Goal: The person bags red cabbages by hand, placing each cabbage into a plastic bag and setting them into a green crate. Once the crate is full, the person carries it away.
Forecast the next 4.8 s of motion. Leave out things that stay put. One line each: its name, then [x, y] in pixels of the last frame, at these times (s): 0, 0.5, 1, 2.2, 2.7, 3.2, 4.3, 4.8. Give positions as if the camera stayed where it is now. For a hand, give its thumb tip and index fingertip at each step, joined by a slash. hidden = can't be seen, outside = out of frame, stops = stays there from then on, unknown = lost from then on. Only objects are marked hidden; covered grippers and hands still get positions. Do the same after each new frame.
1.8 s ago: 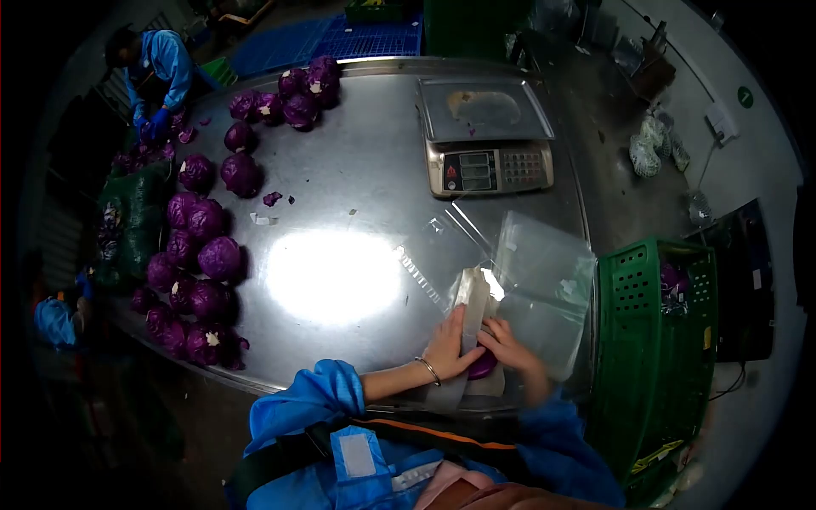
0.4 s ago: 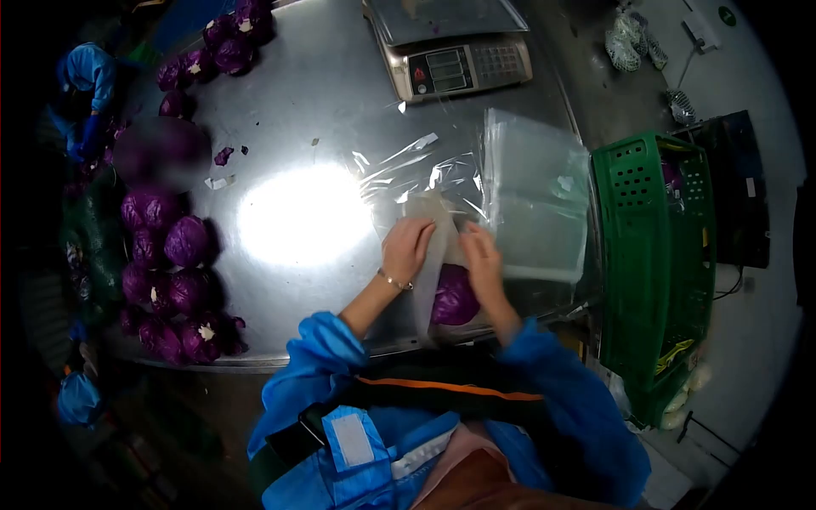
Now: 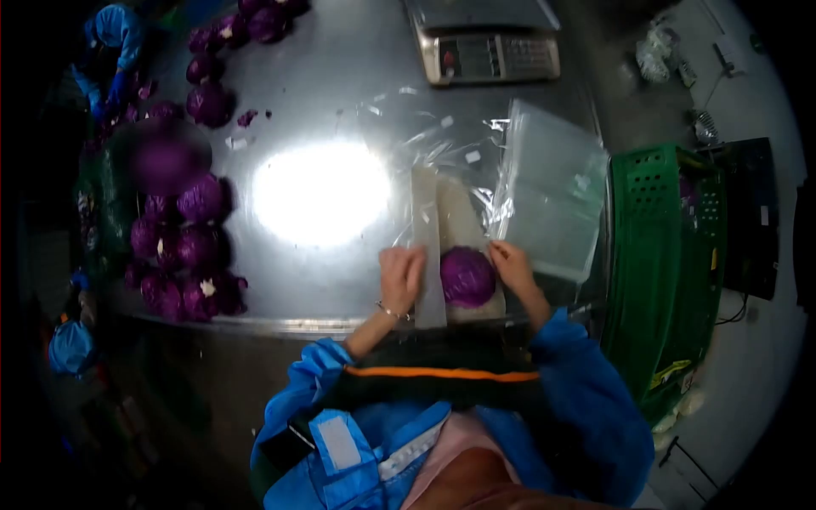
red cabbage: [467, 277] [467, 277] [459, 279] [404, 236] [394, 229] [401, 245] stops
translucent plastic sheet: [453, 242] [453, 242] [446, 246] [469, 262] [464, 270] [552, 201] [532, 179] [532, 179]
clear plastic bag: [444, 191] [443, 194] [434, 222] [410, 253] [393, 247] [424, 293] [403, 302] [390, 308]
left hand: [420, 257]/[416, 241] [420, 252]/[412, 256] [429, 286]/[438, 275] [358, 221]/[364, 207] [362, 267]/[356, 231] [379, 320]/[376, 326] [348, 331]/[362, 341] [350, 332]/[366, 341]
right hand: [488, 244]/[489, 232] [488, 255]/[486, 262] [488, 276]/[487, 266] [507, 286]/[481, 265] [480, 363]/[448, 347] [497, 360]/[481, 345] [351, 359]/[355, 350] [372, 421]/[367, 417]

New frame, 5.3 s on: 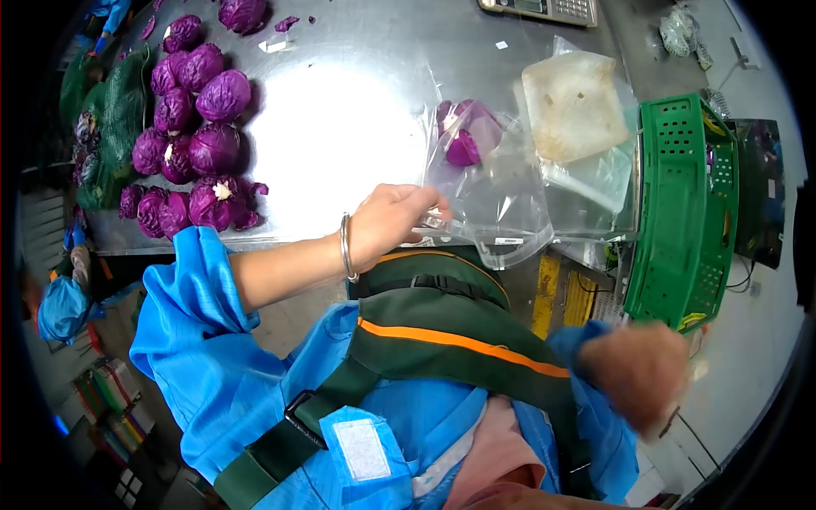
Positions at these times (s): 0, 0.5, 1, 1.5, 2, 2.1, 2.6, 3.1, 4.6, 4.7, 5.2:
red cabbage: [467, 133] [467, 133] [467, 133] [449, 187] [472, 182] [520, 175] [749, 216] [707, 179] hidden hidden hidden
red cabbage: [224, 96] [224, 96] [224, 96] [224, 96] [224, 96] [224, 96] [224, 96] [224, 96] [224, 96] [460, 175] [484, 181]
translucent plastic sheet: [574, 106] [574, 106] [574, 106] [574, 106] [574, 106] [574, 106] [574, 106] [574, 106] [442, 131] [448, 133] [489, 136]
clear plastic bag: [485, 181] [489, 170] [490, 183] [457, 182] [474, 182] [526, 175] [751, 217] [707, 179] hidden hidden hidden
left hand: [433, 189]/[444, 209] [431, 186]/[444, 205] [412, 218]/[424, 191] [406, 150]/[406, 166] [446, 177]/[452, 143] [489, 160]/[490, 129] [525, 147]/[531, 130] [342, 152]/[325, 117] [382, 144]/[371, 139] [408, 141]/[407, 142] [499, 161]/[471, 119]
right hand: [588, 349]/[587, 345] [498, 298]/[500, 291] [565, 262]/[581, 237] [511, 170]/[513, 184] [518, 193]/[504, 166] [577, 184]/[547, 163] [751, 233]/[745, 211] [714, 199]/[716, 199] [506, 130]/[507, 121] [489, 124]/[496, 106] [494, 127]/[492, 127]

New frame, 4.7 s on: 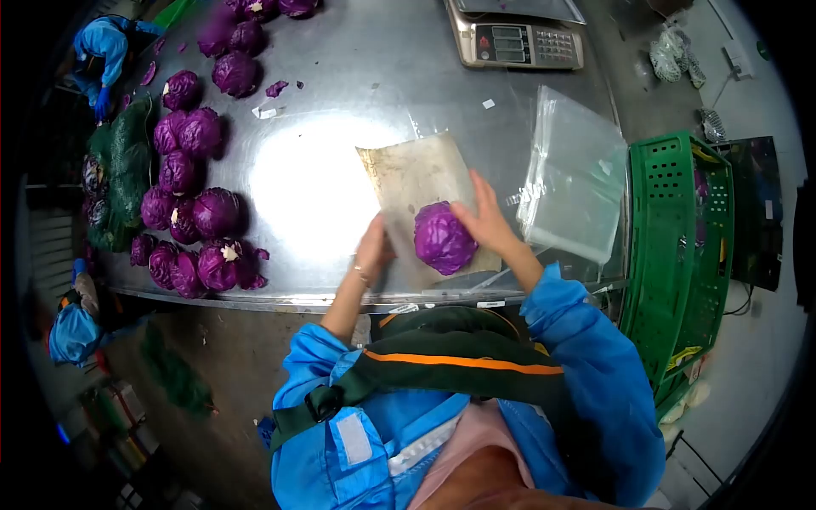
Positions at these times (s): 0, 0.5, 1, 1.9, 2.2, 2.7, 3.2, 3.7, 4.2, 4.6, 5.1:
red cabbage: [445, 237] [465, 246] [570, 287] [482, 242] [482, 242] [482, 242] [468, 243] [485, 179] [478, 168] [474, 186] [473, 201]
translucent plastic sheet: [427, 207] [465, 209] [559, 264] [476, 214] [476, 214] [476, 214] [472, 208] [479, 195] [496, 220] [497, 231] [504, 254]
clear plastic bag: hidden hidden [484, 171] [453, 139] [480, 156] [475, 181] [475, 187] [485, 161] [485, 183] [486, 201] [481, 231]
left hand: [388, 222]/[389, 217] [468, 241]/[443, 201] [467, 183]/[465, 171] [456, 170]/[414, 149] [450, 188]/[448, 184] [438, 229]/[437, 216] [431, 229]/[433, 209] [439, 145]/[452, 129] [427, 139]/[441, 127] [442, 180]/[444, 170] [445, 245]/[441, 257]
right hand: [459, 205]/[468, 183] [466, 206]/[467, 200] [578, 229]/[555, 228] [489, 176]/[500, 163] [513, 206]/[511, 210] [514, 231]/[512, 225] [513, 241]/[509, 230] [550, 198]/[549, 164] [562, 195]/[550, 164] [568, 232]/[563, 201] [526, 346]/[523, 334]

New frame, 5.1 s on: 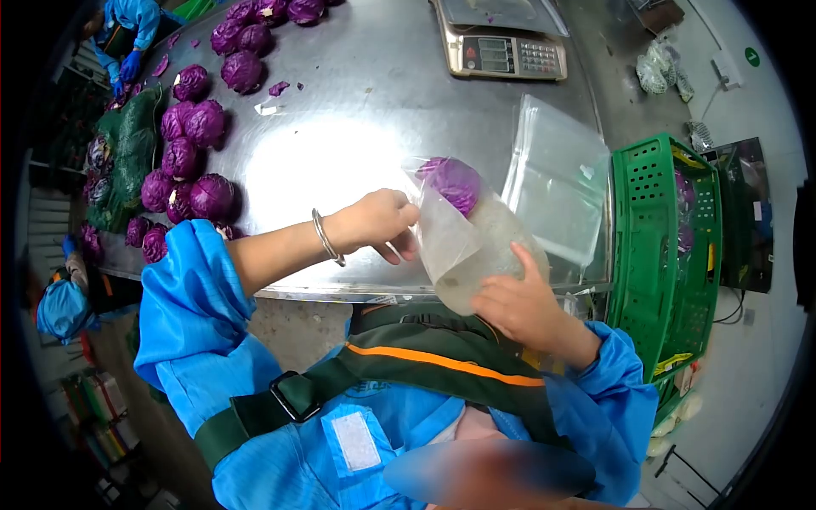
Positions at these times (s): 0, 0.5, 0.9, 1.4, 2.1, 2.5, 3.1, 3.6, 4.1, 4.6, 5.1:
red cabbage: [447, 186] [441, 198] [441, 198] [441, 198] [441, 198] [441, 198] [431, 230] [422, 248] [517, 252] [685, 233] [681, 208]
translucent plastic sheet: [482, 249] [581, 166] [558, 162] [558, 162] [558, 162] [558, 162] [558, 162] [558, 162] [558, 162] [558, 162] [563, 173]
clear plastic bag: [453, 210] [448, 239] [449, 235] [447, 239] [443, 235] [446, 246] [439, 234] [420, 247] [519, 252] [688, 228] [682, 207]
left hand: [414, 214]/[412, 229] [418, 257]/[409, 255] [398, 267]/[400, 280] [406, 259]/[408, 276] [410, 256]/[415, 267] [370, 244]/[368, 243] [384, 188]/[387, 204] [388, 231]/[404, 217] [456, 266]/[477, 223] [595, 276]/[610, 280] [531, 131]/[536, 120]
right hand: [494, 317]/[490, 304] [502, 274]/[501, 256] [400, 310]/[408, 306] [407, 302]/[414, 289] [406, 291]/[416, 281] [555, 389]/[558, 383] [507, 209]/[500, 224] [457, 247]/[459, 232] [557, 247]/[529, 226] [702, 251]/[685, 241] [681, 222]/[688, 219]

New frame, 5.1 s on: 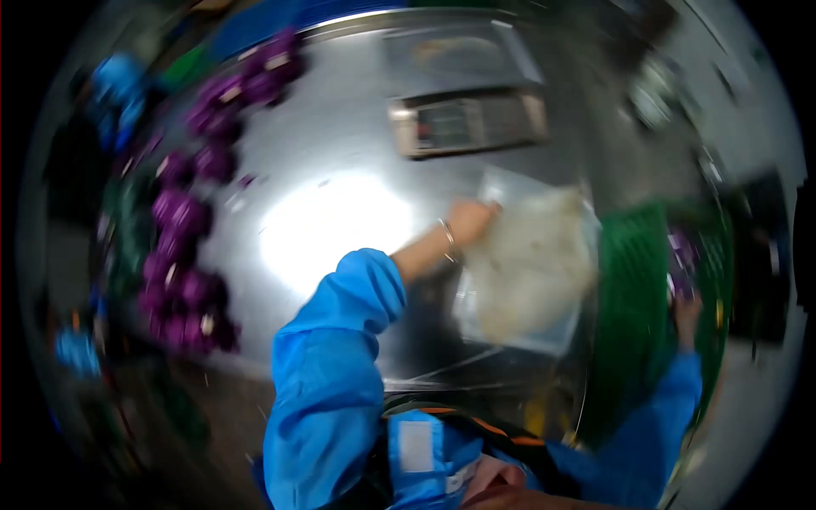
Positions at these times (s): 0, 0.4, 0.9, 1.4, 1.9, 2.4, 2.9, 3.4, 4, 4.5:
red cabbage: [682, 274] hidden hidden hidden hidden [685, 304] stops
red cabbage: [189, 217] [189, 217] [184, 214] [208, 214] [368, 311] [399, 328] [447, 348] [504, 454] [444, 366] [417, 340]
translucent plastic sheet: [529, 264] [403, 282] [371, 313] [358, 304] [349, 307] [389, 318] [440, 330] [497, 425] [442, 351] [419, 324]
clear plastic bag: [682, 274] hidden hidden hidden hidden [685, 304] stops
clear plastic bag: hidden hidden hidden hidden hidden hidden hidden [524, 275] [445, 276] [424, 240]
left hand: [485, 225]/[492, 209] [312, 339]/[292, 320] [193, 234]/[162, 218] [207, 233]/[186, 209] [352, 345]/[348, 313] [384, 348]/[368, 306] [449, 378]/[458, 342] [502, 310]/[505, 303] [432, 316]/[436, 311] [396, 286]/[392, 281]
right hand: [681, 289]/[691, 282] [379, 341]/[379, 314] [417, 302]/[425, 281] [415, 313]/[420, 299] [406, 316]/[419, 311] [387, 322]/[408, 290] [467, 309]/[451, 310] [529, 430]/[528, 416] [465, 329]/[465, 324] [448, 303]/[450, 294]

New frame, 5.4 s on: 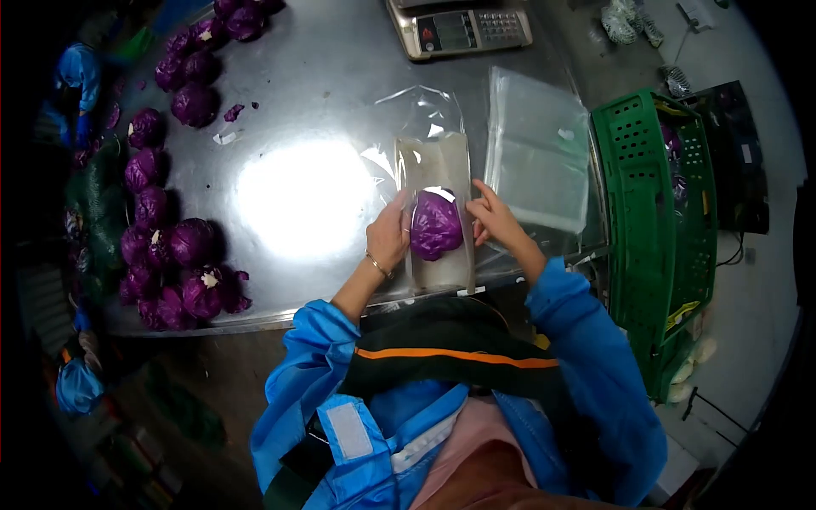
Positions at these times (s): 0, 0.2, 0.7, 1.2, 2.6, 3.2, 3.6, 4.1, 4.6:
red cabbage: [435, 224] [434, 231] [418, 233] [407, 214] [393, 211] [393, 211] [393, 211] [406, 205] [399, 270]
translucent plastic sheet: [436, 210] [432, 211] [421, 212] [428, 215] [636, 144] [507, 162] stops
clear plastic bag: [427, 178] [419, 181] [409, 196] [399, 205] [415, 234] [404, 242] [398, 239] [408, 218] [402, 269]
left hand: [405, 217]/[407, 196] [413, 251]/[423, 234] [397, 274]/[405, 257] [371, 208]/[375, 185] [376, 263]/[372, 276] [374, 249]/[386, 265] [356, 249]/[362, 261] [363, 216]/[371, 218] [370, 257]/[367, 245]
right hand: [474, 210]/[470, 199] [477, 233]/[471, 222] [468, 244]/[464, 237] [480, 202]/[472, 187] [682, 315]/[692, 303] [385, 290]/[389, 281] [681, 338]/[679, 333] [456, 187]/[460, 180] [439, 259]/[437, 237]

